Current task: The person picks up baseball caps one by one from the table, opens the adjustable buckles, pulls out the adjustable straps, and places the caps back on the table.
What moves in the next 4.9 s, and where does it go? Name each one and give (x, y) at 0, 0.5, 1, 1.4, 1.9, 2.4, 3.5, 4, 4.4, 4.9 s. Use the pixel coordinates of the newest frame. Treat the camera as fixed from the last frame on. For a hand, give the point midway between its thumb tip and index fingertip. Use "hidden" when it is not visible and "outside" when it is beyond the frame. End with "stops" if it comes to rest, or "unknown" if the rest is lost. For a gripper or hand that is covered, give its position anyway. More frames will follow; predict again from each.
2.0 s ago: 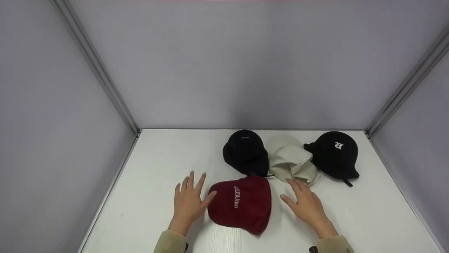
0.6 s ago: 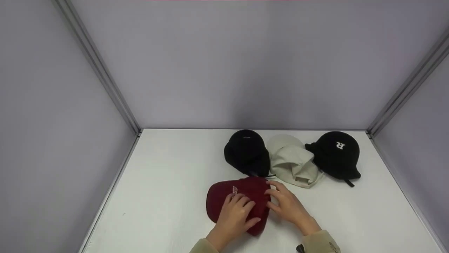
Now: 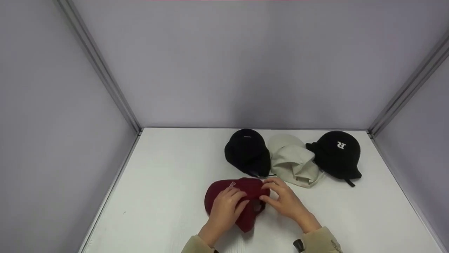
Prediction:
dark red baseball cap: (238, 200) (240, 197) (240, 197) (241, 195) (246, 186) (246, 186) (234, 206) (234, 199) (236, 199) (240, 188)
left hand: (247, 198) (235, 183) (232, 179) (226, 175) (233, 187) (239, 203) (225, 181) (223, 178) (224, 177) (218, 178)
right hand: (260, 194) (263, 188) (263, 187) (261, 186) (262, 177) (262, 176) (264, 179) (254, 187) (253, 188) (260, 179)

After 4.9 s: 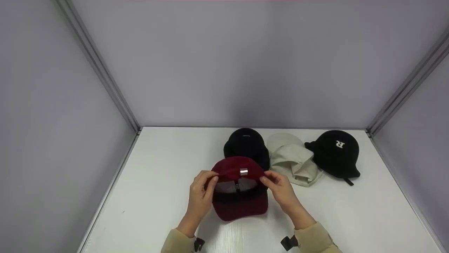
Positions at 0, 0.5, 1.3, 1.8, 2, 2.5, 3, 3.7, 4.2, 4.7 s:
left hand: (217, 177) (223, 178) (239, 171) (230, 173) (230, 175) (236, 177) (238, 180) (230, 177) (238, 180) (239, 178)
right hand: (259, 179) (257, 170) (246, 175) (250, 177) (253, 178) (247, 176) (246, 180) (255, 176) (254, 175) (253, 172)

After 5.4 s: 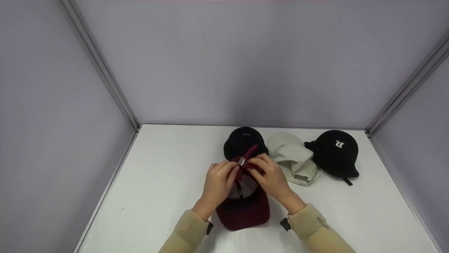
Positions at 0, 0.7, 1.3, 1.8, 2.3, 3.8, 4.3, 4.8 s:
dark red baseball cap: (242, 193) (244, 195) (244, 196) (245, 197) (248, 196) (239, 181) (216, 158) (202, 149)
left hand: (238, 166) (238, 169) (235, 173) (238, 171) (233, 175) (205, 162) (187, 137) (178, 150)
right hand: (247, 165) (245, 167) (247, 166) (249, 165) (254, 162) (251, 151) (236, 143) (223, 156)

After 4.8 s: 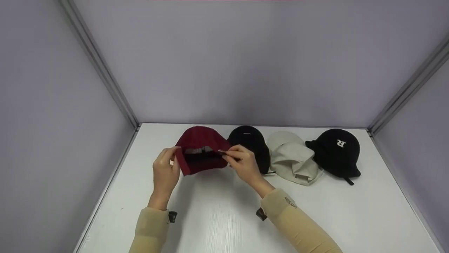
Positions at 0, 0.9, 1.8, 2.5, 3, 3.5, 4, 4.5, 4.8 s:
dark red baseball cap: (202, 149) (202, 177) (203, 176) (199, 171) (195, 165) (189, 159) (179, 154) stops
left hand: (178, 150) (183, 198) (197, 190) (199, 185) (196, 178) (191, 169) (180, 165) (175, 162) (182, 163)
right hand: (223, 156) (225, 197) (218, 199) (217, 197) (214, 196) (211, 193) (213, 193) (222, 187) (228, 182)

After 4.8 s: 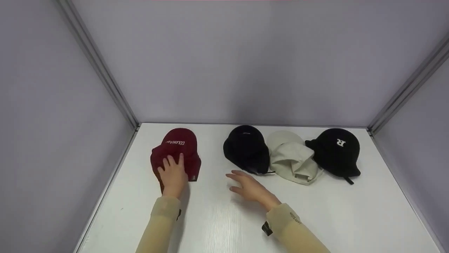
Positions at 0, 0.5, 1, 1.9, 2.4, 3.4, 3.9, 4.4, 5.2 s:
black baseball cap with small lettering: (246, 149) (246, 149) (246, 149) (246, 148) (246, 151) (246, 163) (246, 166) (244, 170) (244, 182)
left hand: (181, 162) (202, 166) (215, 168) (228, 165) (236, 167) (233, 171) (234, 173) (237, 167) (241, 163)
right hand: (228, 182) (242, 172) (255, 165) (257, 160) (253, 171) (255, 189) stops

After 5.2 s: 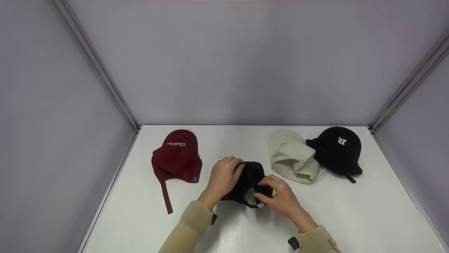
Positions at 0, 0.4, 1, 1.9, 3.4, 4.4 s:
black baseball cap with small lettering: (246, 183) (243, 183) (242, 172) (235, 170) (230, 161) (230, 162)
left hand: (242, 164) (240, 163) (234, 167) (249, 187) (231, 177) (229, 175)
right hand: (256, 190) (259, 184) (256, 168) (250, 167) (250, 173) (253, 172)

